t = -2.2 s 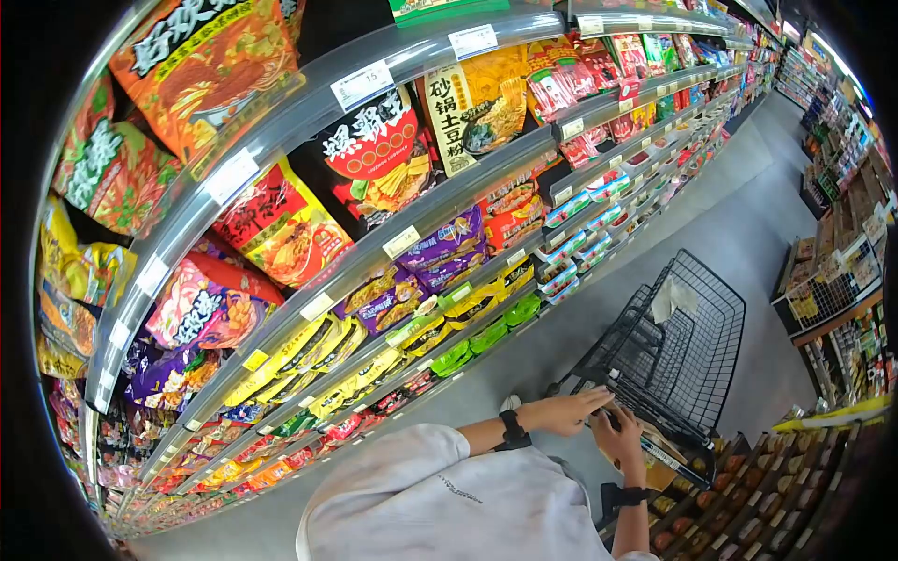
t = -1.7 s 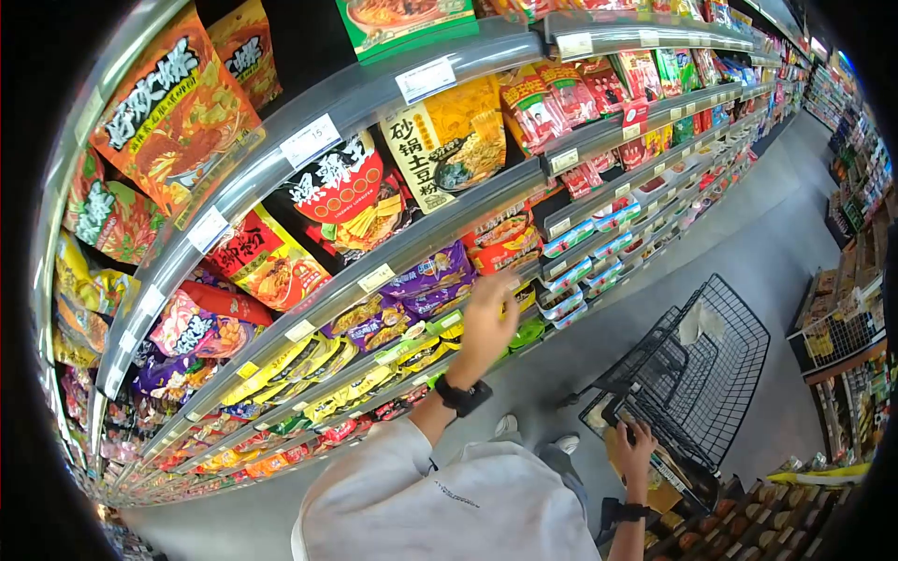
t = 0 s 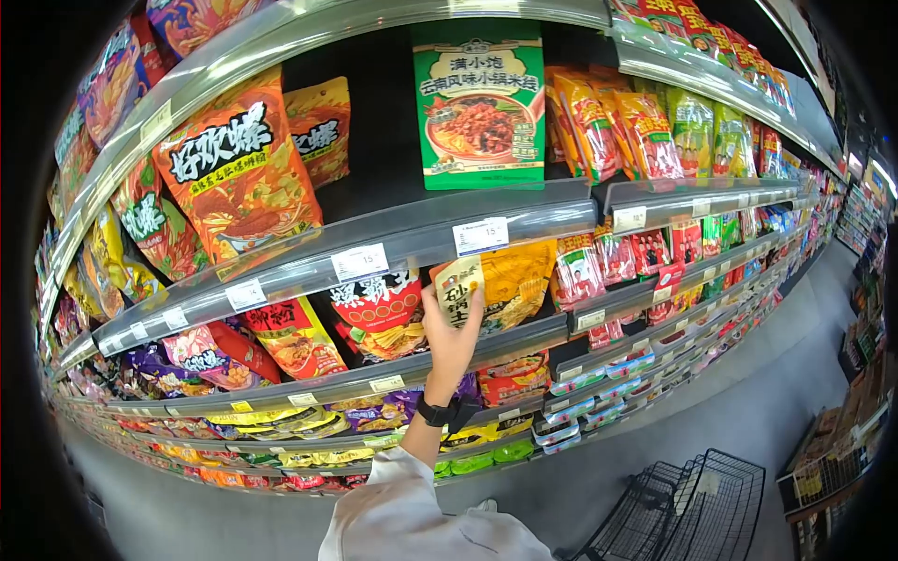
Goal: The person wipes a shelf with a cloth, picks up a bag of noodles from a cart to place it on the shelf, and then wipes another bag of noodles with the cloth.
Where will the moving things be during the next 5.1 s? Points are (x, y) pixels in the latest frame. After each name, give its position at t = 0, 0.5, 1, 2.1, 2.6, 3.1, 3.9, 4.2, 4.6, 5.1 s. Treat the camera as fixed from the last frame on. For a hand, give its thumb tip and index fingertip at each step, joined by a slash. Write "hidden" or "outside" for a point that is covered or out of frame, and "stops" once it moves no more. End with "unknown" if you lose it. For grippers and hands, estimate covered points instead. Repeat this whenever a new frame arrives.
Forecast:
green noodle bag: (480, 109) (480, 109) (480, 109) (480, 109) (480, 109) (473, 105) (451, 114) (464, 112) (465, 105) (456, 133)

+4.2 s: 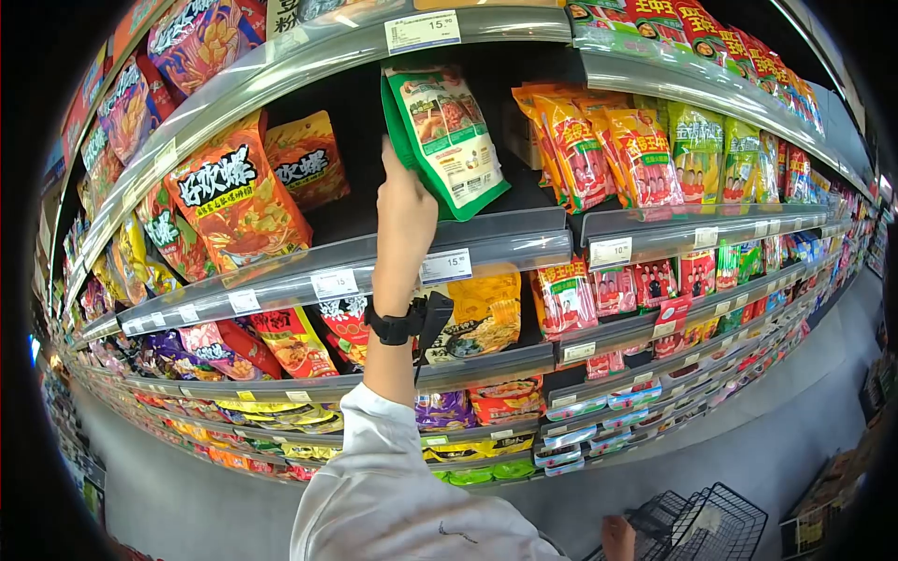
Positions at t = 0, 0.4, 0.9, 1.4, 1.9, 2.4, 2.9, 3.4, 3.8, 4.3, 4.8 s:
green noodle bag: (445, 137) (441, 132) (437, 159) (462, 214) (547, 387) (638, 464) (653, 455) (663, 443) (689, 434) (699, 449) (691, 435)
pale grey cloth: (702, 523) (702, 523) (702, 523) (702, 523) (702, 523) (702, 523) (702, 523) (689, 530) (751, 495) (725, 441) (723, 453)
left hand: (419, 178)/(393, 134) (457, 182)/(447, 151) (423, 160)/(414, 142) (408, 260)/(406, 214) (435, 396)/(464, 357) (601, 476)/(620, 461) (645, 476)/(651, 459) (658, 464)/(660, 445) (672, 455)/(669, 433) (662, 472)/(670, 457) (652, 458)/(661, 442)
right hand: (607, 522)/(608, 518) (592, 537)/(594, 532) (580, 540)/(583, 535) (583, 542)/(585, 542) (593, 554)/(597, 550) (695, 546)/(696, 543) (696, 526)/(692, 528) (685, 534)/(687, 533) (748, 501)/(761, 498) (715, 462)/(727, 435) (725, 457)/(729, 447)

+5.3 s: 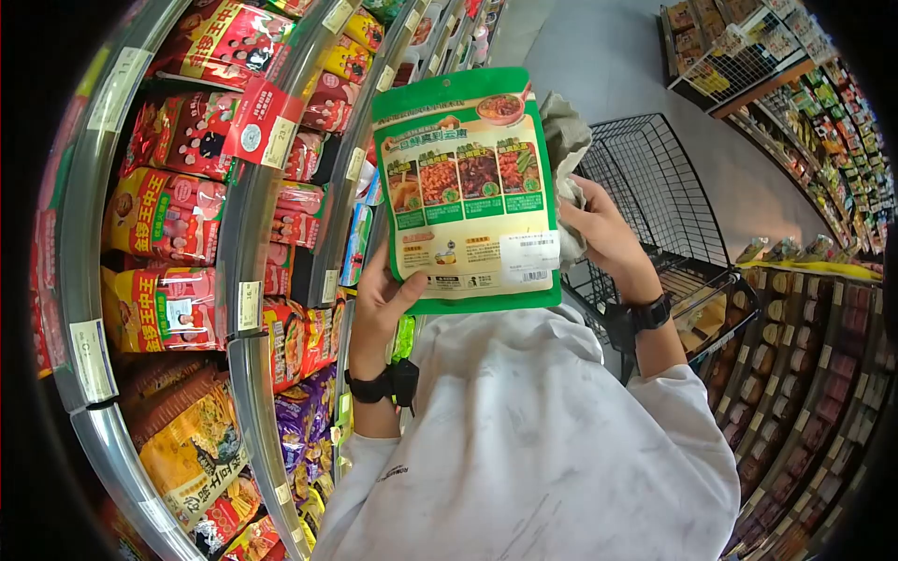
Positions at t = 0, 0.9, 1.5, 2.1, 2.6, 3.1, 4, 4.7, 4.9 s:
green noodle bag: (467, 194) (431, 173) (397, 173) (363, 193) (435, 212) (403, 189) (446, 205) (474, 215) (442, 210)
pale grey cloth: (565, 161) (551, 180) (486, 211) (489, 225) (545, 140) (567, 173) (573, 165) (569, 131) (482, 198)
left hand: (428, 275)/(416, 230) (411, 273)/(393, 225) (444, 225)/(408, 184) (427, 238)/(408, 197) (443, 288)/(427, 216) (357, 221)/(378, 191) (385, 226)/(411, 201) (422, 230)/(434, 208) (422, 224)/(433, 202)
right hand: (548, 202)/(531, 185) (522, 220)/(513, 193) (516, 240)/(489, 217) (488, 243)/(473, 204) (527, 173)/(519, 154) (556, 182)/(545, 163) (561, 181)/(552, 146) (551, 152)/(545, 117) (513, 230)/(464, 181)

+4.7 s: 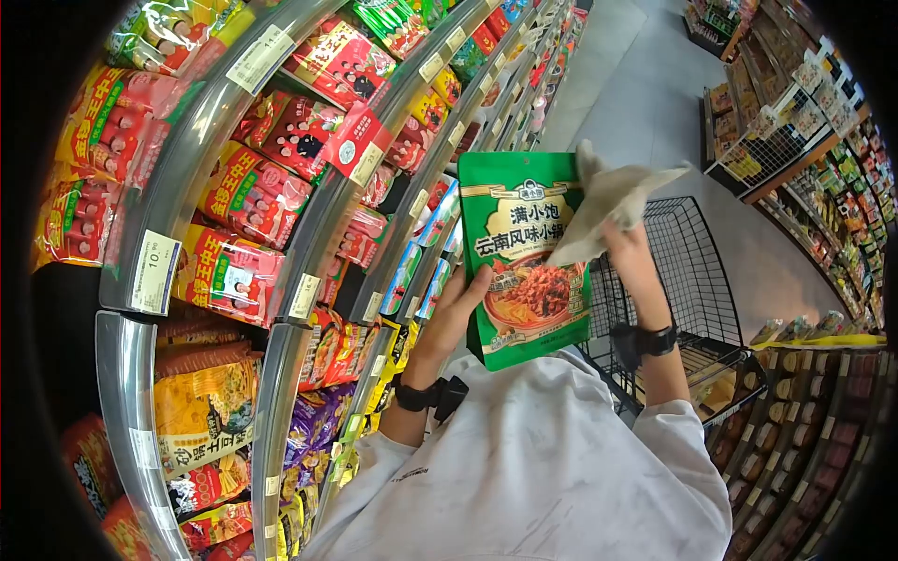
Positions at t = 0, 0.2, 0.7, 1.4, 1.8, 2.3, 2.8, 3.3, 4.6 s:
green noodle bag: (526, 259) (501, 251) (512, 234) (542, 264) (578, 249) (684, 256) (649, 324) (629, 328) hidden
pale grey cloth: (609, 203) (534, 248) (611, 248) (642, 247) (667, 224) (711, 266) (685, 324) (621, 274) (431, 344)
left hand: (483, 264)/(492, 250) (483, 259)/(492, 246) (456, 251)/(475, 237) (493, 273)/(485, 252) (510, 279)/(507, 250) (446, 268)/(450, 253) (480, 262)/(484, 252) (490, 289)/(491, 267) (410, 353)/(385, 317)
right hand: (593, 219)/(591, 189) (555, 278)/(524, 230) (585, 278)/(581, 251) (611, 279)/(602, 255) (631, 232)/(634, 216) (697, 271)/(702, 266) (682, 320)/(685, 316) (616, 289)/(618, 263) (453, 349)/(444, 328)

